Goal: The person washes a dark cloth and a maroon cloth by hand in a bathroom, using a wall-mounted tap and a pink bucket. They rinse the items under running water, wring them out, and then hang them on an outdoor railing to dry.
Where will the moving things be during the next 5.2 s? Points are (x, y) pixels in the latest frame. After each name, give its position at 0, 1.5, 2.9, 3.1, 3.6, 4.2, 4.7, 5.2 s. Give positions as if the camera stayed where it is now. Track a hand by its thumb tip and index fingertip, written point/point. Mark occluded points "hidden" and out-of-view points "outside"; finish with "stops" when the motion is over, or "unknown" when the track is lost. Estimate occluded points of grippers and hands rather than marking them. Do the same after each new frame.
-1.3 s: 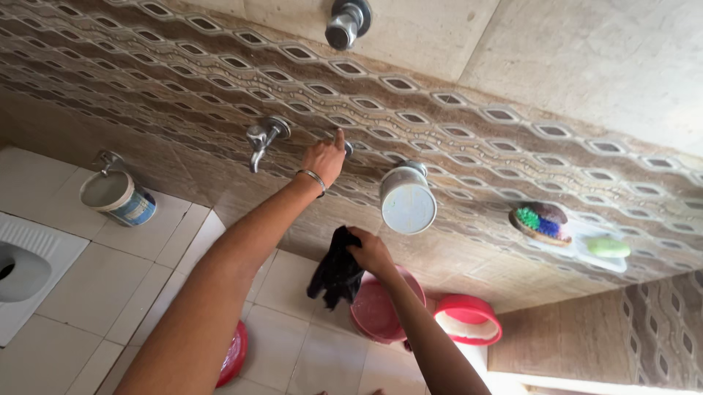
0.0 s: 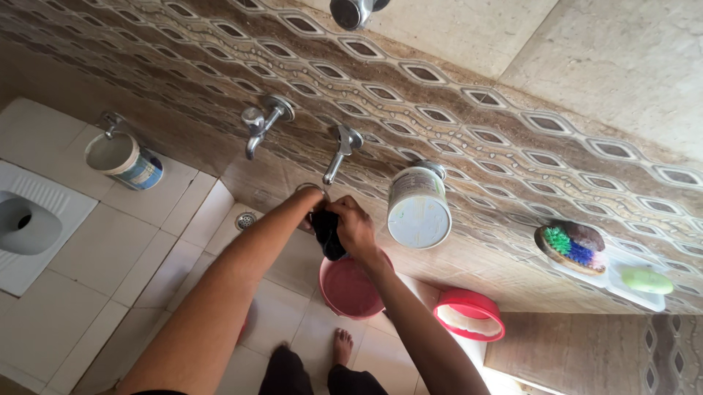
black cloth: (327, 233) (324, 202) (335, 203) (332, 213) (311, 208) (369, 251) (406, 275) (413, 268)
left hand: (325, 217)/(322, 223) (311, 199)/(313, 189) (334, 205)/(341, 187) (313, 183)/(319, 165) (350, 156)/(355, 156) (345, 254)/(357, 240) (400, 289)/(430, 260) (415, 273)/(427, 241)
right hand: (342, 214)/(328, 206) (338, 190)/(333, 184) (310, 216)/(343, 190) (321, 203)/(334, 194) (320, 197)/(334, 185) (368, 261)/(388, 242) (380, 286)/(416, 267) (398, 280)/(417, 258)

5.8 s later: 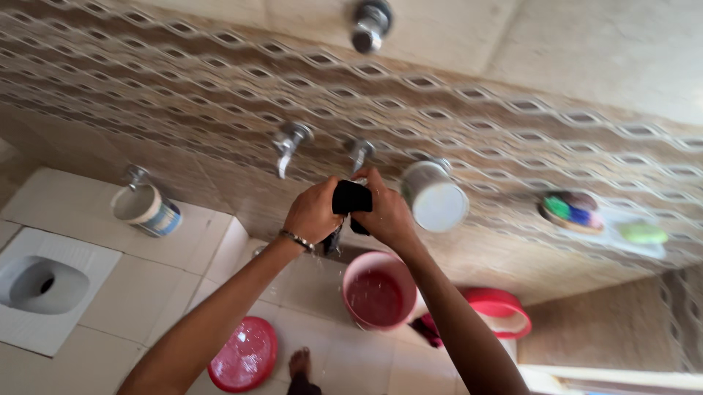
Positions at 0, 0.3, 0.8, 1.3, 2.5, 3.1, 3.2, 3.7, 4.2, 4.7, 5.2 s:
black cloth: (350, 203) (281, 138) (295, 142) (291, 147) stops
maroon cloth: (426, 329) (426, 329) (426, 329) (426, 329) (426, 329) (432, 332) (432, 332) (474, 330) (495, 330) (504, 325) (463, 316)
left hand: (341, 211)/(337, 190) (268, 162)/(269, 127) (295, 164)/(291, 147) (295, 200)/(278, 189) (428, 336)/(428, 332) (423, 332)/(423, 327) (425, 334)/(424, 332) (491, 331)/(490, 322) (508, 323)/(509, 309) (437, 287)/(441, 288) (468, 310)/(471, 285)
right hand: (353, 210)/(357, 175) (307, 144)/(306, 118) (308, 157)/(314, 138) (316, 214)/(331, 182) (452, 346)/(452, 341) (445, 351)/(445, 346) (446, 353)/(447, 347) (467, 342)/(482, 328) (510, 342)/(505, 332) (600, 328)/(594, 317) (498, 309)/(485, 295)

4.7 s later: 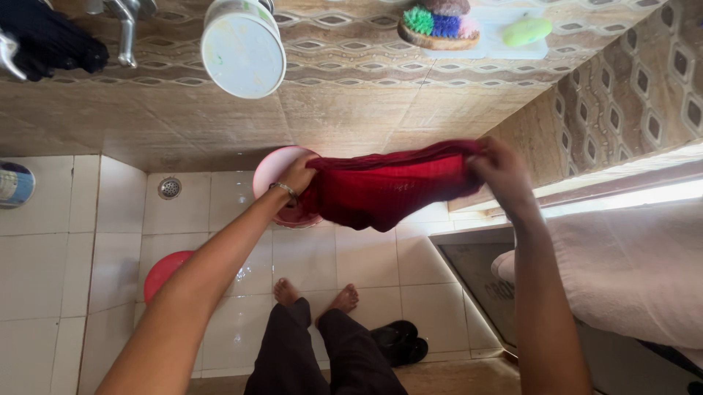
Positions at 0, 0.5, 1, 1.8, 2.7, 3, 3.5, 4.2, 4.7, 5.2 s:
maroon cloth: (387, 189) (327, 195) (331, 206) (444, 152) (267, 86) (275, 148) (282, 191) (282, 199) (278, 207) (221, 223)
pink bucket: (290, 187) (290, 187) (290, 187) (290, 187) (290, 187) (290, 187) (290, 187) (293, 186) (299, 186) (252, 225)
white plastic tub with green label: (243, 47) (243, 47) (243, 47) (243, 47) (243, 47) (250, 45) (256, 192) (280, 200) (280, 200) (239, 234)
left hand: (324, 168)/(329, 169) (336, 186)/(337, 157) (354, 175)/(364, 157) (347, 185)/(355, 189) outside (270, 131)/(282, 112) (249, 195)/(251, 176) (274, 216)/(271, 219) (276, 218)/(262, 218) (235, 253)/(227, 238)
right hand: (470, 163)/(466, 154) (361, 176)/(346, 164) (346, 216)/(357, 181) outside/(575, 44) (323, 12)/outside (303, 121)/(304, 106) (294, 174)/(295, 170) (296, 200)/(296, 191) (285, 221)/(284, 217) (246, 253)/(244, 254)

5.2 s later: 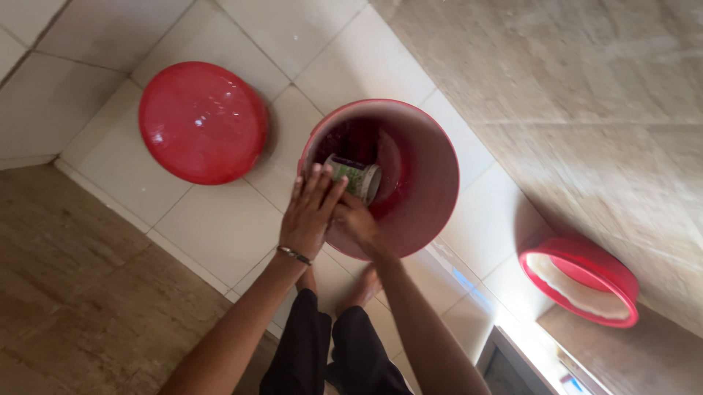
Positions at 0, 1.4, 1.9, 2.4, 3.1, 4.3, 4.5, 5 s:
maroon cloth: (349, 143) (319, 169) (321, 173) (386, 261) (353, 157) (344, 161) (350, 194) (375, 199)
pink bucket: (379, 179) (364, 180) stops
white plastic tub with green label: (354, 180) (185, 118) (192, 125) stops
left hand: (326, 205)/(339, 177) (306, 190)/(304, 187) (319, 205)/(313, 209) (413, 374)/(457, 372) (354, 151)/(339, 141) (345, 158)/(361, 175) (351, 167)/(363, 173) (359, 178)/(368, 182)
right hand: (332, 205)/(324, 196) (201, 160)/(184, 154) (333, 197)/(309, 168) (347, 225)/(338, 198) (369, 156)/(379, 141) (363, 187)/(370, 177) (380, 268)/(376, 248) (400, 289)/(416, 215)

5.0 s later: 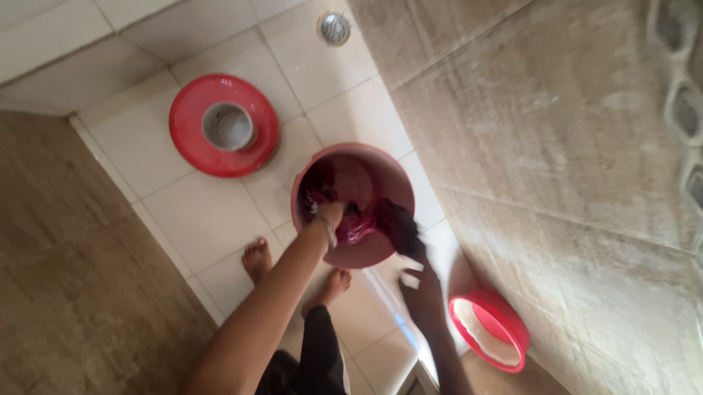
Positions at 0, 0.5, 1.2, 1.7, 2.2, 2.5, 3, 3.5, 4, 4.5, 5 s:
maroon cloth: (362, 222) (371, 256) (352, 264) (376, 257) (370, 255) (376, 282) (406, 278) (384, 237) (332, 235) (356, 263) (343, 271)
pink bucket: (354, 206) (354, 206) (354, 206) (354, 206) (354, 206) (354, 206) (354, 206) (354, 206) (352, 207) (406, 240) (448, 322)
left hand: (351, 205)/(356, 210) (378, 257)/(383, 262) (353, 206)/(367, 214) (350, 218)/(367, 224) (355, 213)/(372, 224) (370, 232)/(382, 222) (440, 295)/(435, 270) (416, 239)/(408, 215) (336, 212)/(320, 208) (365, 242)/(350, 237) (358, 254)/(343, 240)
right hand: (370, 285)/(392, 236) (374, 222)/(387, 199) (356, 276)/(357, 258) (432, 248)/(404, 230) (383, 270)/(396, 243) (428, 275)/(403, 247) (431, 236)/(399, 228) (408, 230)/(393, 220) (384, 243)/(387, 241) (409, 250)/(417, 249) (379, 300)/(417, 293)

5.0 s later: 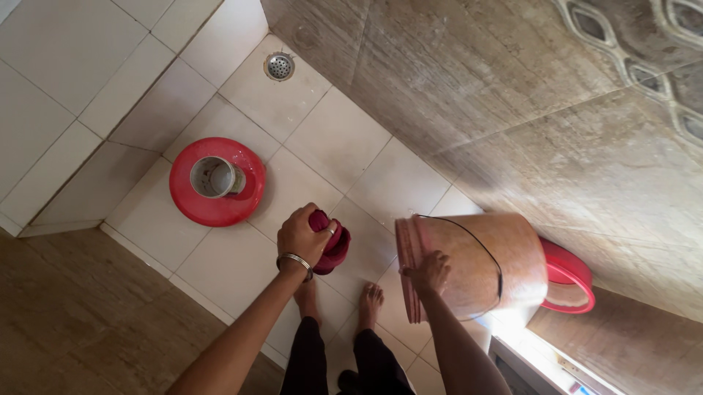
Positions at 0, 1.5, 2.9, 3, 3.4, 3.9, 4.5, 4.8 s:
maroon cloth: (328, 241) (371, 196) (410, 102) (419, 99) (419, 91) (407, 59) (452, 91) (451, 83)
pink bucket: (470, 267) (392, 162) (385, 144) stops
left hand: (334, 221)/(318, 216) (379, 178)/(354, 168) (524, 35)/outside (544, 38)/(541, 11) (536, 37)/(545, 18) outside (533, 20)/(550, 21) outside
right hand: (400, 273)/(435, 254) (426, 209)/(431, 196) outside outside (556, 37)/outside outside (576, 100)/(622, 43) (516, 36)/(530, 16)

